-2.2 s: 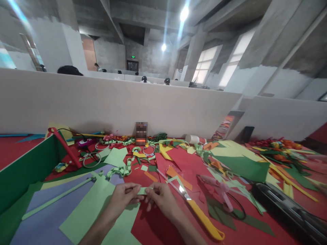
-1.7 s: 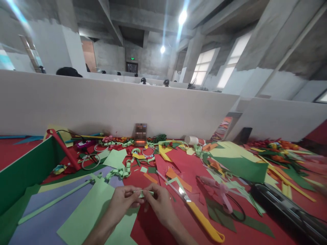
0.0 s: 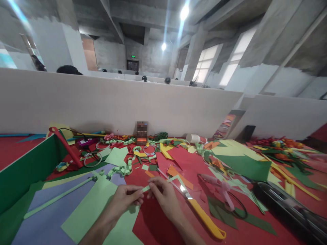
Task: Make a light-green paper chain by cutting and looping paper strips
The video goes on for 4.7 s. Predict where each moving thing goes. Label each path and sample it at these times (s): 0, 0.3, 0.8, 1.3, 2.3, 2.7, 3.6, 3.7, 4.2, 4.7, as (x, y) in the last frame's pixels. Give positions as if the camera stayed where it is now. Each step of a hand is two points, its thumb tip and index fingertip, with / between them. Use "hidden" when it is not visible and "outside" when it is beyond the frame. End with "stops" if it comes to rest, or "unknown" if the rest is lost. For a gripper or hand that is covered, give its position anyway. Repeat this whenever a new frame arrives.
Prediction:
short light-green paper strip: (145, 189) (147, 185) (150, 185) (150, 189) (141, 182) (138, 183) (143, 187) (144, 187) (144, 191) (146, 192)
left hand: (145, 189)/(146, 191) (146, 189)/(148, 190) (150, 191)/(146, 201) (150, 193)/(145, 204) (144, 185)/(141, 184) (143, 183)/(140, 189) (144, 184)/(144, 188) (145, 187)/(146, 190) (148, 188)/(147, 198) (149, 190)/(149, 199)
right hand: (149, 182)/(147, 184) (145, 185)/(145, 193) (147, 183)/(151, 196) (152, 177)/(156, 190) (144, 186)/(141, 189) (143, 187)/(140, 191) (147, 184)/(147, 190) (148, 182)/(149, 191) (147, 185)/(148, 193) (146, 187)/(150, 195)

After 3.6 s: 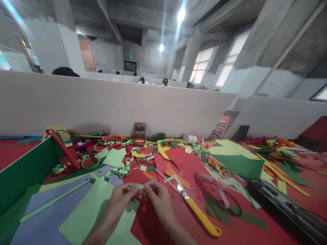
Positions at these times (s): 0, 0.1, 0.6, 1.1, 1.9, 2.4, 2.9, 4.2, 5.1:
short light-green paper strip: (141, 187) (142, 187) (142, 191) (143, 191) (145, 191) (145, 193) (147, 192) (142, 189) (141, 195)
left hand: (142, 184)/(142, 188) (143, 187)/(143, 190) (145, 188)/(145, 198) (147, 190)/(146, 199) (147, 195)/(148, 201) (149, 199)/(146, 203) (148, 196)/(149, 205) (144, 190)/(146, 199) (142, 197)/(142, 208)
right hand: (144, 183)/(144, 190) (146, 182)/(146, 191) (144, 185)/(145, 192) (143, 186)/(148, 195) (147, 181)/(151, 190) (146, 182)/(151, 194) (148, 181)/(150, 191) (146, 188)/(143, 191) (143, 189)/(143, 193)

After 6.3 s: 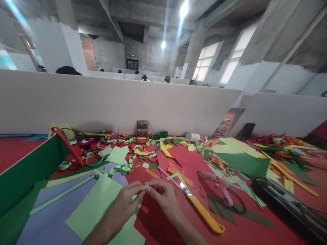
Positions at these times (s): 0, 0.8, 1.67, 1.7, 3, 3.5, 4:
short light-green paper strip: (146, 186) (154, 181) (153, 180) (153, 180) (148, 184) (145, 190) (145, 186)
light-green paper chain: (120, 168) (131, 165) (119, 178) stops
left hand: (146, 192)/(151, 193) (136, 162)/(137, 160) (146, 185)/(147, 184) (146, 184)/(147, 183) (146, 185)/(145, 183) (146, 188)/(145, 195) (147, 186)/(146, 191)
right hand: (147, 187)/(146, 187) (156, 176)/(156, 170) (157, 181)/(158, 176) (156, 181)/(158, 177) (152, 183)/(150, 182) (149, 189)/(144, 188) (148, 187)/(145, 184)

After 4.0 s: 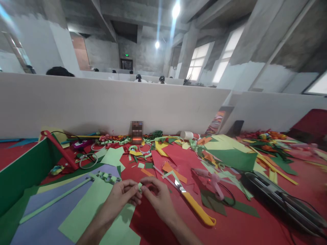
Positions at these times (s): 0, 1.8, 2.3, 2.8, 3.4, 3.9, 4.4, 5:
short light-green paper strip: (140, 185) (141, 184) (136, 179) stops
pink glue gun: (212, 178) (223, 167) (162, 183) (160, 186) (159, 186) (160, 185) (161, 184) (208, 177)
left hand: (141, 185)/(141, 190) (141, 183)/(139, 186) (138, 178)/(136, 181) (139, 179)/(138, 183) (139, 180)/(138, 184) (139, 179)/(137, 183) stops
right hand: (142, 186)/(139, 184) (212, 168)/(206, 168) (159, 188)/(156, 184) (157, 191)/(155, 190) (156, 192)/(156, 194) unknown

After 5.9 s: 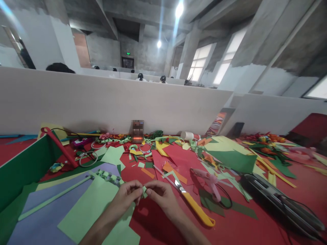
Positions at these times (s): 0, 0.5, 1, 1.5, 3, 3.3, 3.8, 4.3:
short light-green paper strip: (144, 189) (147, 184) (146, 186) (146, 187) (140, 182) stops
translucent glue stick: (163, 174) (163, 174) (163, 174) (163, 174) (163, 174) (169, 168) (145, 182) (146, 183)
left hand: (146, 187)/(144, 194) (145, 186)/(145, 184) (144, 187)/(144, 184) (143, 189)/(145, 188) (141, 182)/(140, 183) stops
right hand: (146, 191)/(144, 188) (149, 187)/(148, 186) (148, 187)/(147, 188) (147, 189)/(147, 189) (171, 177)/(169, 178) (171, 172)/(168, 172) (158, 187)/(151, 184) (157, 188)/(150, 185)

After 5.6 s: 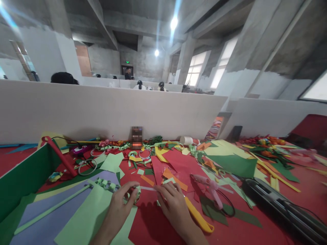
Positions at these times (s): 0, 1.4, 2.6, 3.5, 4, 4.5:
right hand: (159, 192)/(153, 188) (160, 189)/(157, 191) (159, 192)/(155, 192) (156, 194)/(152, 192) (158, 194)/(154, 198) (155, 194)/(151, 198)

